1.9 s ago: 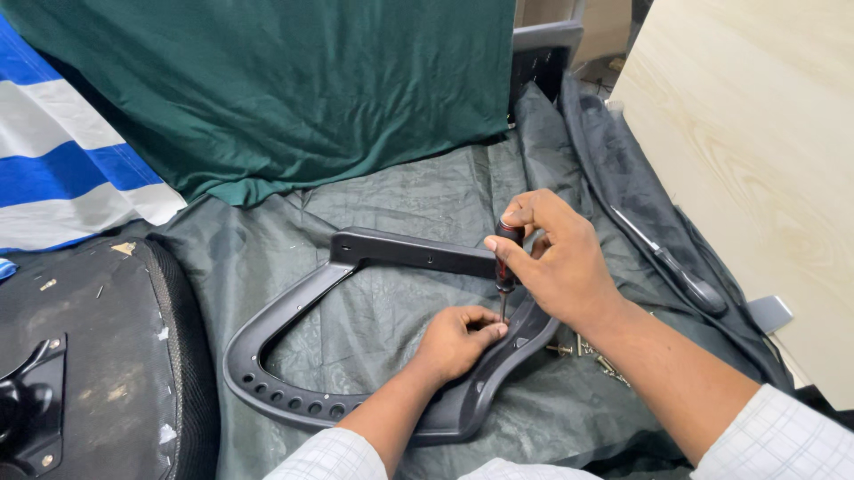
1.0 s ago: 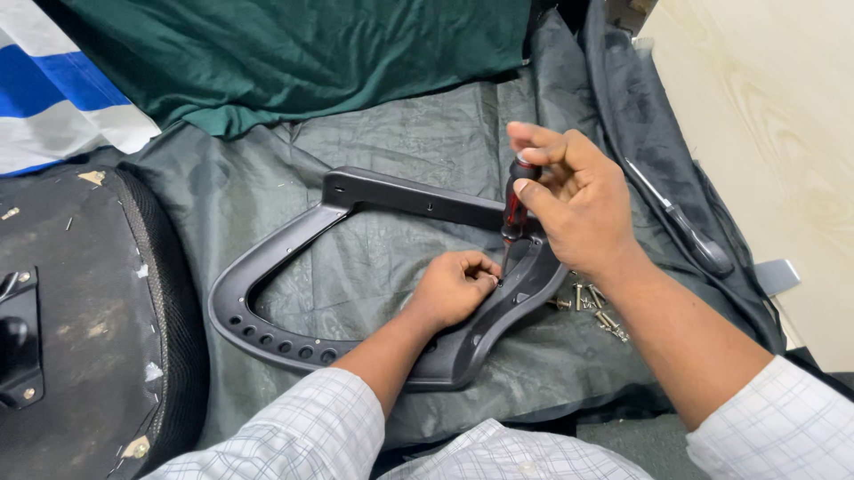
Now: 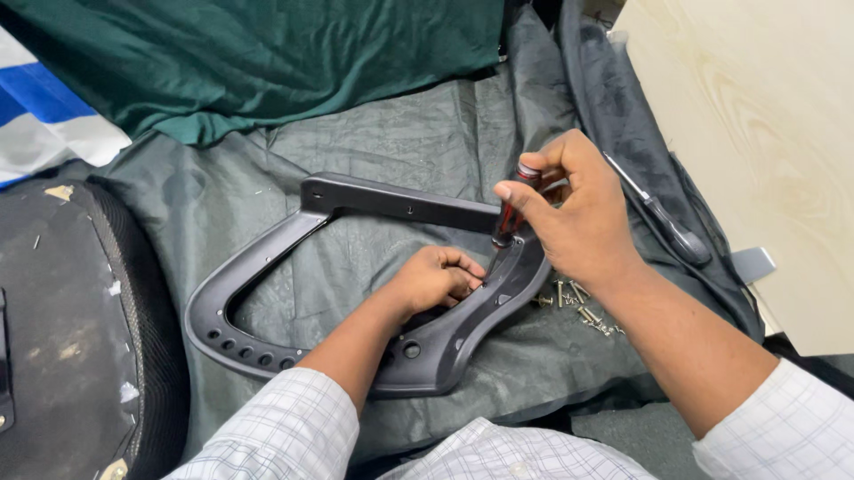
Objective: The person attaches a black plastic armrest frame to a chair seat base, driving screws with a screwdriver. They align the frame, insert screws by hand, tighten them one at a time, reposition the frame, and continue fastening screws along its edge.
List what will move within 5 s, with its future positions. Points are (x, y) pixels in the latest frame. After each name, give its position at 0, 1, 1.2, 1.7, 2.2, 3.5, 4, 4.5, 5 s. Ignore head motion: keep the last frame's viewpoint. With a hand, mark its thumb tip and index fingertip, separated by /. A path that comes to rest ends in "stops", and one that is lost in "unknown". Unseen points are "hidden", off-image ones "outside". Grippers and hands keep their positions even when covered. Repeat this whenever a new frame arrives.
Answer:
red and black screwdriver: (508, 220) (468, 226) (467, 227) (495, 230) (503, 228) (489, 241) (498, 239) (515, 232) (508, 242)
left hand: (474, 280)/(482, 273) (488, 267)/(478, 277) (488, 273)/(473, 285) (518, 343)/(493, 268) (509, 333)/(498, 252) (507, 348)/(496, 287) (513, 350)/(501, 287) (510, 347)/(503, 287) (506, 338)/(485, 267)
right hand: (508, 186)/(531, 168) (467, 190)/(463, 159) (455, 194)/(452, 177) (485, 190)/(488, 164) (523, 199)/(510, 163) (482, 214)/(492, 170) (504, 219)/(501, 166) (524, 229)/(527, 165) (513, 220)/(512, 176)

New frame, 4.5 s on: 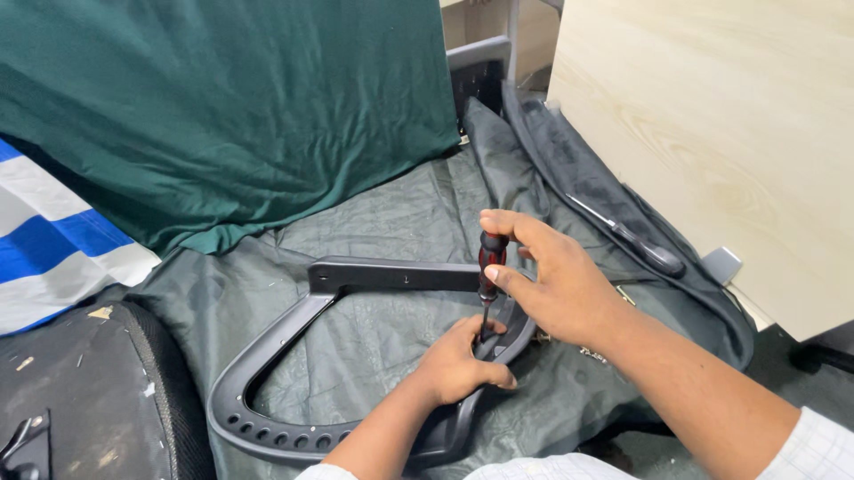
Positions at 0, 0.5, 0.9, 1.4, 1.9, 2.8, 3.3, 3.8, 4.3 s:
red and black screwdriver: (488, 277) (484, 286) (481, 287) (479, 291) (471, 296) (463, 293) (472, 289) (451, 301) (446, 293)
black plastic armrest frame: (400, 276) (395, 277) (387, 279) (386, 283) (385, 284) stops
left hand: (511, 387)/(497, 332) (507, 379)/(478, 316) (502, 372)/(475, 362) (510, 370)/(479, 356) (510, 373)/(474, 349) (510, 374)/(471, 342) (513, 375)/(471, 344) (509, 377)/(479, 345) (507, 380)/(474, 353)
right hand: (496, 274)/(487, 220) (484, 266)/(477, 231) (490, 268)/(478, 238) (486, 262)/(475, 241) (476, 262)/(469, 241) (472, 282)/(473, 253) (470, 275)/(484, 246) (450, 288)/(446, 263) (435, 273)/(437, 245)

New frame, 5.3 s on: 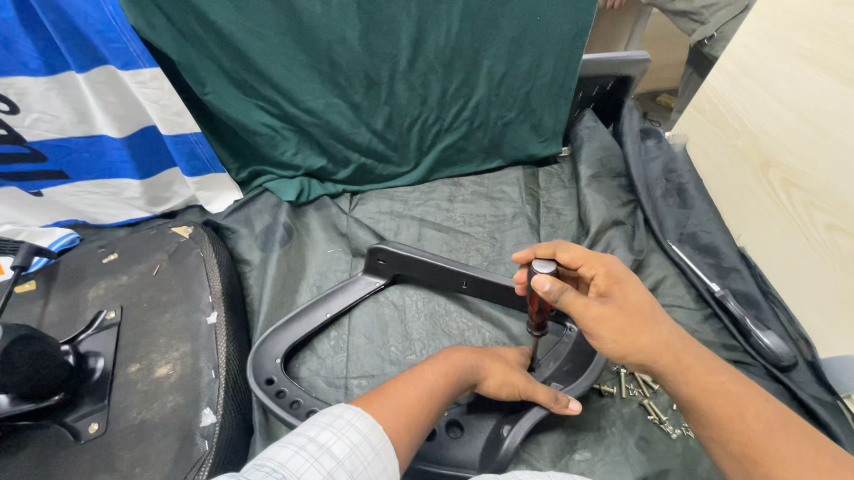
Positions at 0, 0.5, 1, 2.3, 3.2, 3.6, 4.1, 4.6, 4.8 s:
red and black screwdriver: (539, 311) (546, 304) (557, 299) (597, 272) (580, 359) (552, 378) (547, 382) (730, 438) (778, 479)
black plastic armrest frame: (458, 277) (457, 272) (462, 277) (464, 271) (464, 278) (474, 260) (466, 260) (480, 262) (479, 264)
left hand: (570, 414)/(549, 363) (568, 403)/(544, 388) (547, 377)/(522, 378) (531, 356)/(526, 359) (525, 372)/(528, 360) (480, 355)/(480, 347) (485, 347)/(478, 339) (581, 373)/(584, 367) (623, 395)/(624, 386)
right hand: (539, 282)/(521, 264) (545, 270)/(549, 243) (567, 301)/(552, 254) (630, 229)/(645, 209) (568, 311)/(577, 302) (548, 328)/(555, 313) (553, 332)/(559, 316) (665, 326)/(669, 354) (686, 376)/(674, 376)

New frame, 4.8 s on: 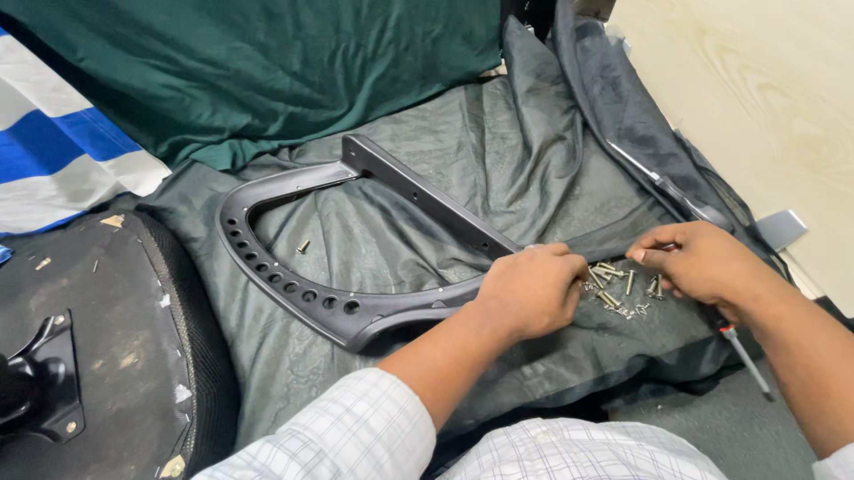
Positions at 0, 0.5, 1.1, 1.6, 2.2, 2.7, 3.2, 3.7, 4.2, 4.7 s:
red and black screwdriver: (726, 329) (692, 337) (652, 346) (583, 317) (515, 256) hidden hidden hidden hidden (576, 254)
small metal screw: hidden hidden (576, 288) (517, 259) (497, 277) (491, 277) hidden hidden hidden (499, 280)
left hand: (576, 288)/(578, 280) (570, 280)/(574, 267) (461, 284)/(464, 282) (479, 281)/(482, 282) (491, 283)/(492, 283) (490, 286)/(491, 286) (490, 287)/(498, 283) (491, 287)/(493, 284) (499, 288)/(489, 288) (499, 286)/(496, 282)
right hand: (638, 258)/(628, 261) (602, 289)/(601, 278) (575, 279)/(575, 273) (519, 259)/(516, 258) (508, 274)/(503, 268) (501, 278)/(499, 282) (496, 277)/(496, 273) (497, 275)/(499, 275) (500, 279)/(499, 275) (515, 212)/(510, 199)

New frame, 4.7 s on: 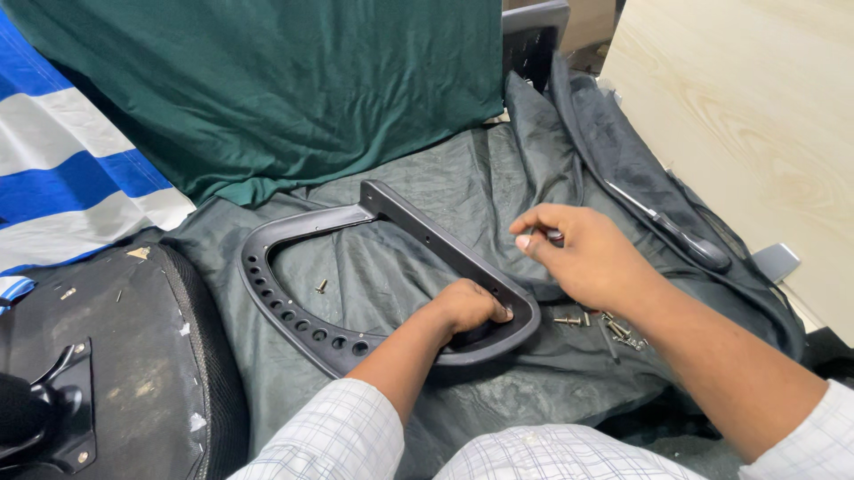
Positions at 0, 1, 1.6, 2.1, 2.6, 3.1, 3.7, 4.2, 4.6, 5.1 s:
red and black screwdriver: (580, 283) (592, 264) (584, 259) (552, 259) (579, 270) (581, 267) (578, 279) (564, 278) (518, 282) (507, 275)
right hand: (523, 244)/(518, 232) (588, 227)/(602, 194) (592, 235)/(613, 201) (546, 262)/(559, 222) (573, 275)/(598, 225) (580, 267)/(616, 216) (574, 277)/(605, 229) (558, 280)/(579, 234) (527, 286)/(497, 234) (487, 277)/(494, 246)

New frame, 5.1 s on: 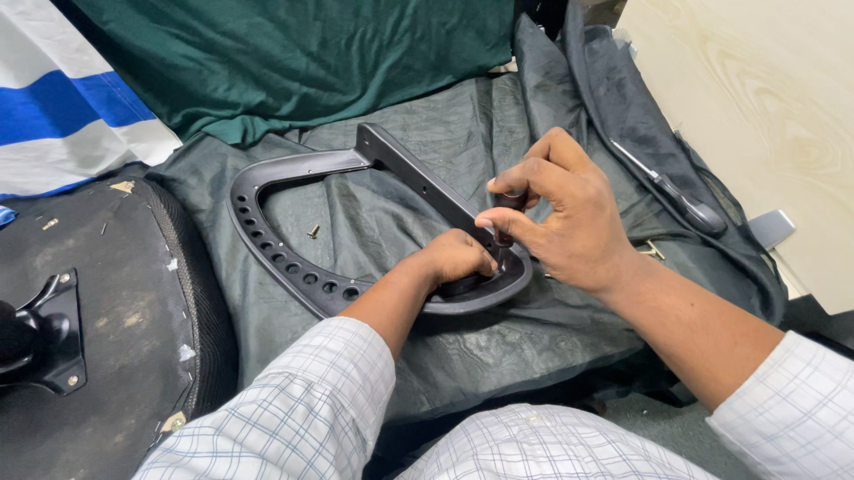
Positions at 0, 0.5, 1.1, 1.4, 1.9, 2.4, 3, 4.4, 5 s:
red and black screwdriver: (506, 217) (488, 214) (471, 209) (462, 207) (469, 216) (475, 225) (490, 217) (492, 212) (484, 214)
left hand: (491, 273)/(493, 268) (495, 277)/(493, 274) (522, 309)/(535, 293) (517, 313)/(528, 294) (514, 300)/(525, 282) (503, 314)/(503, 291) (508, 315)/(496, 280) stops
right hand: (485, 219)/(494, 186) (473, 201)/(479, 185) (443, 203)/(439, 185) (431, 214)/(443, 187) (451, 218)/(450, 195) (476, 211)/(465, 197) (500, 195)/(489, 178) (490, 215)/(491, 181) (483, 208)/(479, 178)

